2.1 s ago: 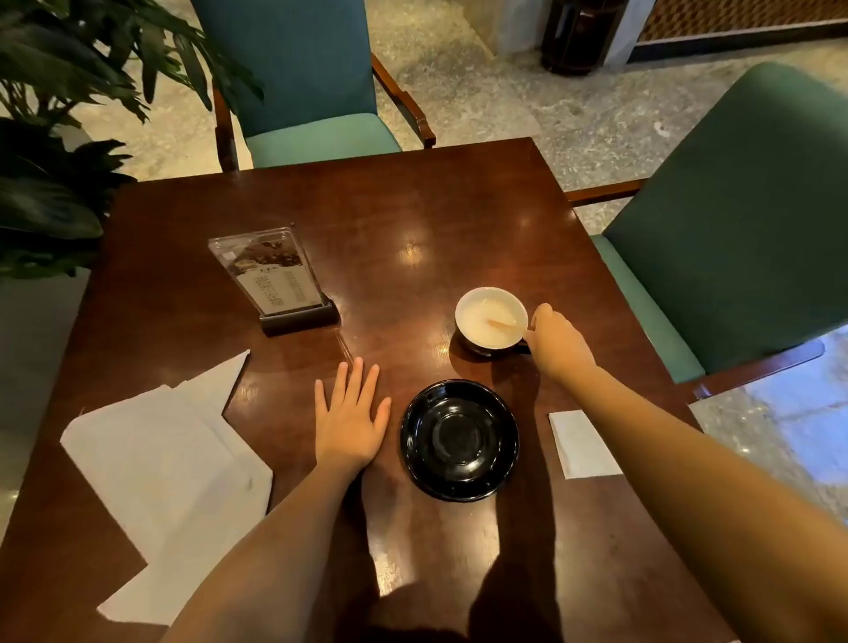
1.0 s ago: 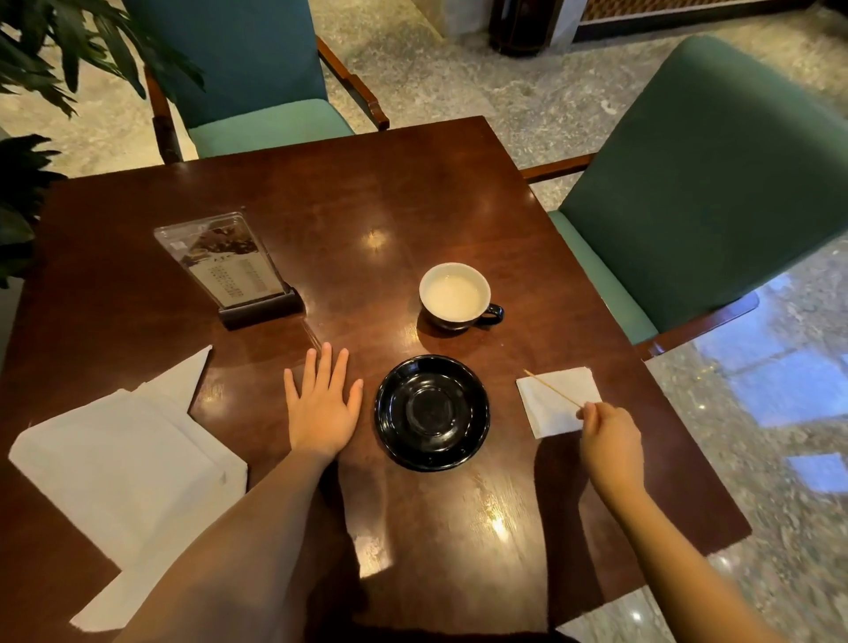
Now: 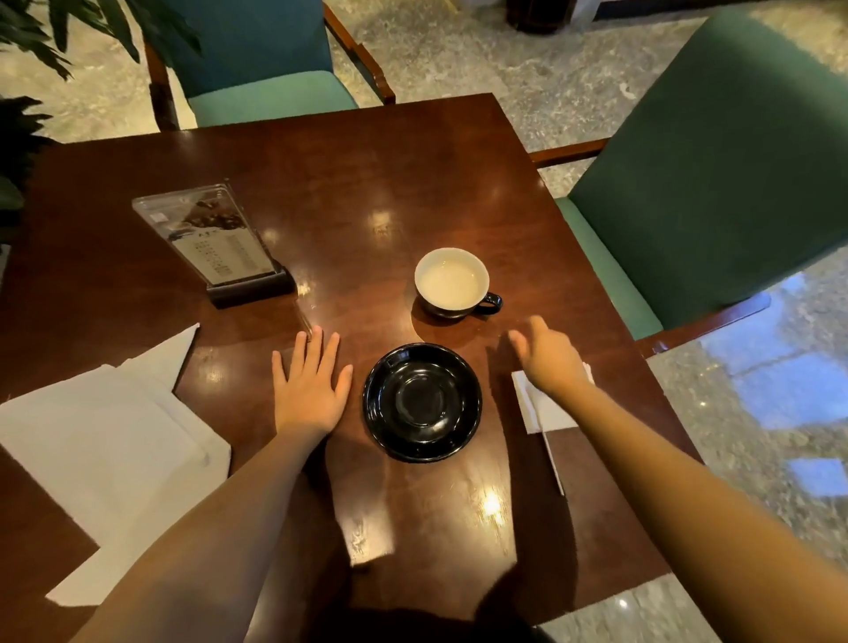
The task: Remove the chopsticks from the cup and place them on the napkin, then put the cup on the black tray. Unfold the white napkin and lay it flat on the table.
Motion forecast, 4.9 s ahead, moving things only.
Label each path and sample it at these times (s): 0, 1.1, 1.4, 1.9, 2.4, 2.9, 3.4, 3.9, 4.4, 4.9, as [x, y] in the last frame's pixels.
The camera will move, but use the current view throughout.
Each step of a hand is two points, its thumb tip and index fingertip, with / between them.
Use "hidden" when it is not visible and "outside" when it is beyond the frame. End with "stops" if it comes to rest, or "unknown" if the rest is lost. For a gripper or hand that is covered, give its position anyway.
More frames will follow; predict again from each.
black and white cup: [452, 284] [435, 360] [424, 397] [424, 391] [425, 390] [424, 388] [411, 404] stops
large white cloth napkin: [115, 457] [115, 457] [115, 457] [115, 457] [115, 457] [115, 457] [115, 457] [143, 479] [96, 482] [10, 436]
left hand: [346, 364]/[331, 331] [347, 367]/[332, 335] [346, 365]/[331, 333] [346, 363]/[332, 329] [321, 416]/[305, 385] [319, 419]/[304, 379] [202, 455]/[185, 416] [155, 583]/[138, 554] [83, 578]/[108, 562] outside
right hand: [512, 330]/[524, 327] [484, 356]/[494, 381] [471, 382]/[487, 407] [469, 374]/[477, 398] [474, 379]/[478, 403] [468, 379]/[471, 387] [345, 421]/[344, 386] [201, 539]/[173, 496] [103, 581]/[118, 544] outside

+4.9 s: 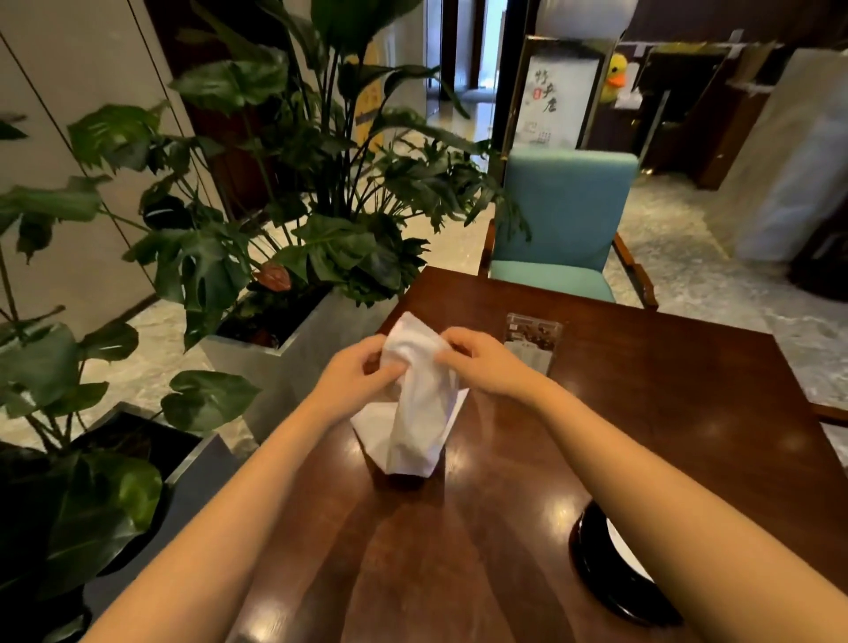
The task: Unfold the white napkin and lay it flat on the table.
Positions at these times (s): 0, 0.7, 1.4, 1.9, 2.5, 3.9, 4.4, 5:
large white cloth napkin: [416, 400] [451, 428] [439, 363] [426, 341] [422, 497] [419, 515] [407, 516] [405, 506]
left hand: [406, 362]/[407, 363] [373, 389]/[366, 391] [297, 264]/[314, 263] [261, 308]/[276, 316] [255, 553]/[270, 559] [375, 462]/[361, 435] [365, 467]/[349, 442] [328, 494]/[312, 463]
right hand: [433, 350]/[434, 365] [534, 237]/[530, 261] [567, 255]/[550, 272] [559, 302]/[535, 310] [476, 578]/[476, 596] [485, 446]/[495, 424] [371, 447]/[370, 427] [337, 436]/[337, 419]

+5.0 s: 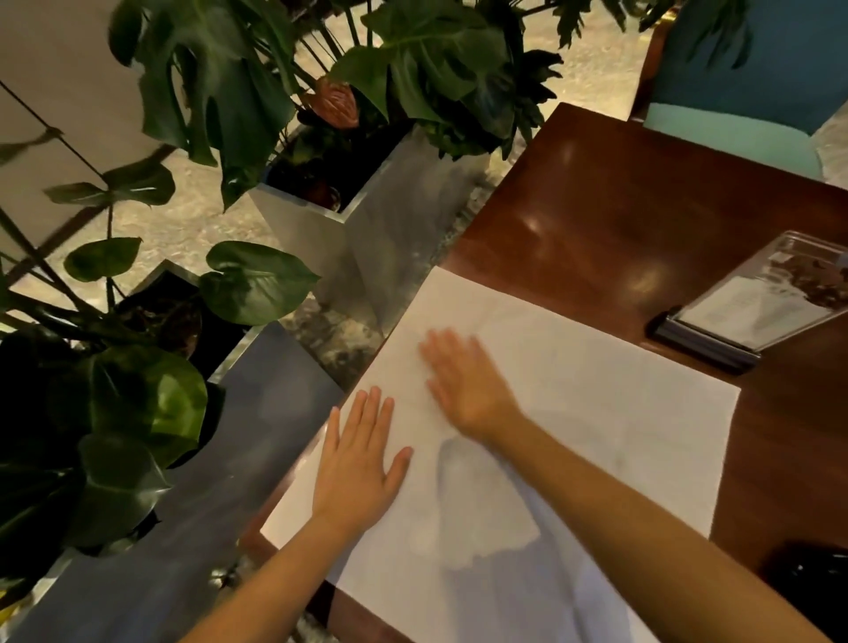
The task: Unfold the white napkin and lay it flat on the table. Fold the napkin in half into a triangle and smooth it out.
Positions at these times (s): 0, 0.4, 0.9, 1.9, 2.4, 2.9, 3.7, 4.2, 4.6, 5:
large white cloth napkin: [504, 467] [500, 453] [499, 456] [531, 515] [544, 573] [558, 597] [560, 612] [539, 569] [526, 585] [504, 574]
left hand: [409, 445]/[388, 397] [412, 442]/[388, 393] [412, 443]/[389, 396] outside/[468, 610] outside outside outside outside [467, 526]/[468, 486] [480, 479]/[471, 434]
right hand: [424, 373]/[423, 341] [430, 305]/[437, 274] [436, 265]/[432, 265] [554, 545]/[555, 553] outside outside outside outside [596, 569]/[576, 549] [494, 489]/[495, 445]

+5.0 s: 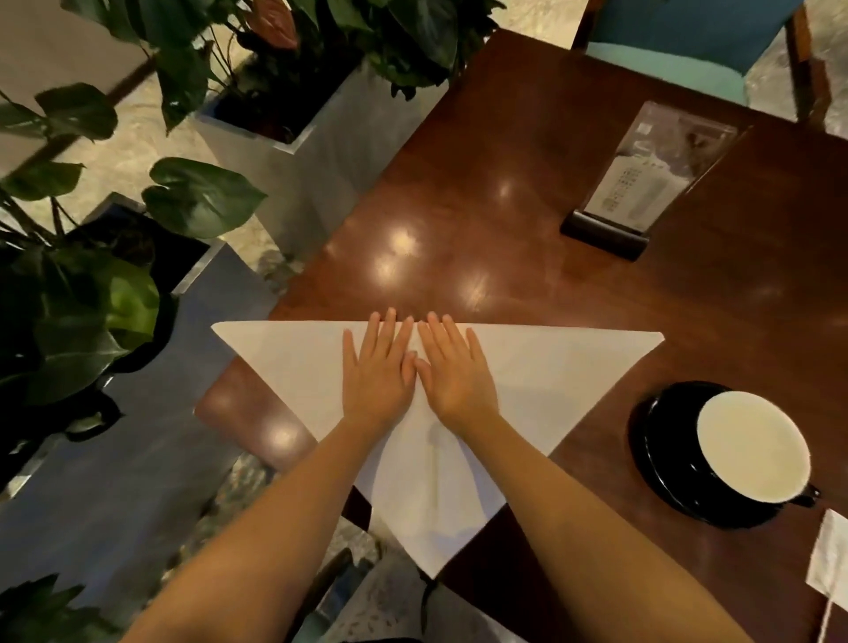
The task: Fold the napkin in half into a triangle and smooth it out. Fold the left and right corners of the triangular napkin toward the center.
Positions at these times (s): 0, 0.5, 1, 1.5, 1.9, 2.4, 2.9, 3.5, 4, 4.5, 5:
large white cloth napkin: [431, 424] [441, 420] [443, 416] [432, 413] [436, 412] [449, 425] [467, 425] [454, 429] [453, 426] [455, 426] [467, 411]
left hand: [410, 351]/[404, 317] [378, 345]/[358, 310] [407, 331]/[408, 304] [408, 320]/[398, 320] [402, 343]/[379, 328] [371, 371]/[379, 363] [439, 455]/[424, 402] [406, 495]/[401, 463] [416, 559]/[412, 536] [440, 559]/[435, 547] [437, 555]/[430, 546]
right hand: [418, 352]/[424, 324] [538, 347]/[559, 316] [519, 346]/[532, 312] [440, 351]/[442, 326] [457, 353]/[457, 332] [457, 353]/[452, 331] [458, 349]/[449, 327] [449, 324]/[446, 328] [472, 407]/[466, 390] [473, 466]/[465, 420] [401, 479]/[389, 440]

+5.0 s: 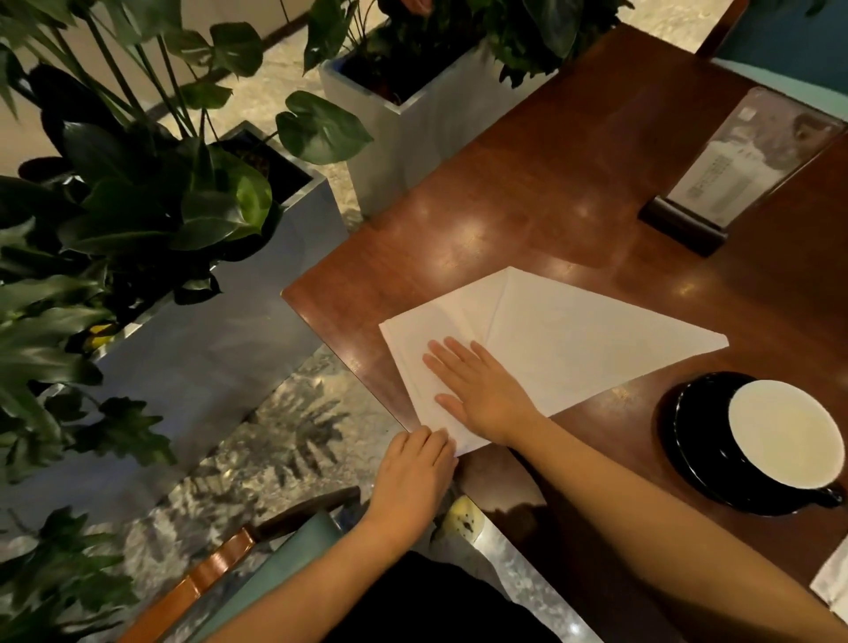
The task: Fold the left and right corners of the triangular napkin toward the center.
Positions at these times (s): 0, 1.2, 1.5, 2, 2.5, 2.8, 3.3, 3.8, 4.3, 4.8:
large white cloth napkin: [510, 345] [501, 323] [514, 318] [513, 324] [526, 333] [517, 338] [513, 333] [505, 311] [476, 301] [474, 298]
left hand: [455, 455]/[450, 450] [427, 390]/[425, 376] [425, 393]/[425, 374] [422, 407]/[422, 385] [480, 295]/[470, 309] [527, 245]/[538, 245] [538, 241]/[542, 250] [503, 217]/[510, 232] [499, 210]/[505, 218] [493, 211]/[507, 217]
right hand: [439, 386]/[434, 359] [454, 242]/[465, 210] [427, 347]/[421, 315] [526, 239]/[537, 214] [605, 306]/[606, 293] [583, 332]/[591, 302] [585, 291]/[598, 273] [620, 274]/[619, 277] [492, 333]/[492, 304] [458, 351]/[460, 350]

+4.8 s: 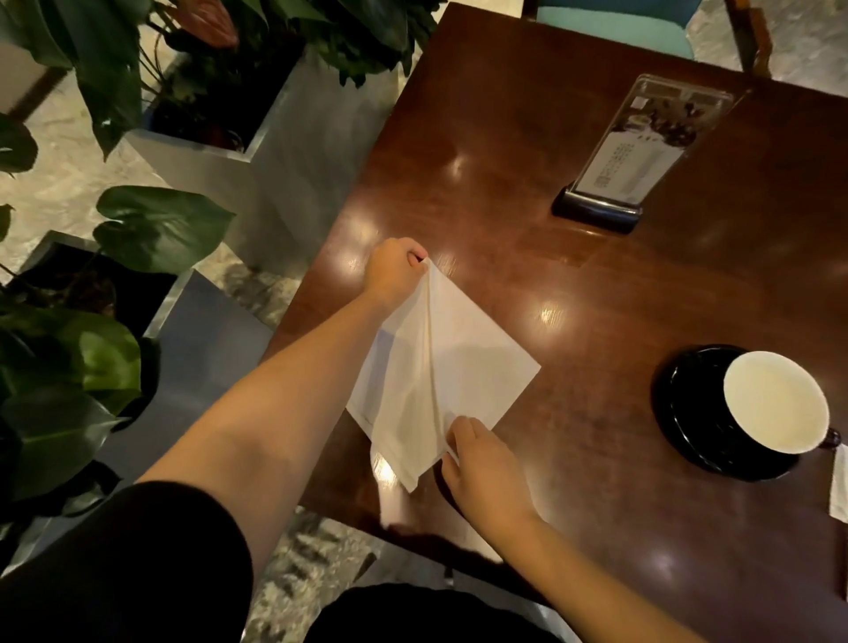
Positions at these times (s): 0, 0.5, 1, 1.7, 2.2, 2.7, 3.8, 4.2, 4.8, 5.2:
large white cloth napkin: [435, 371] [425, 373] [421, 364] [421, 388] [419, 395] [421, 393] [420, 397] [420, 397] [410, 399] [408, 399]
left hand: [411, 261]/[427, 260] [422, 331]/[427, 320] [414, 438]/[405, 425] [386, 447]/[379, 449] [375, 449]/[377, 448] [372, 447]/[375, 448] [363, 458]/[362, 464] [363, 460]/[360, 468] [450, 403]/[434, 369] [452, 403]/[433, 362]
right hand: [446, 446]/[449, 443] [424, 487]/[426, 449] [409, 491]/[410, 483] [456, 444]/[448, 429] [431, 361]/[412, 327] [490, 276]/[478, 261] [485, 303]/[478, 305] [484, 299]/[480, 305] [520, 268]/[504, 268] [449, 355]/[435, 320]

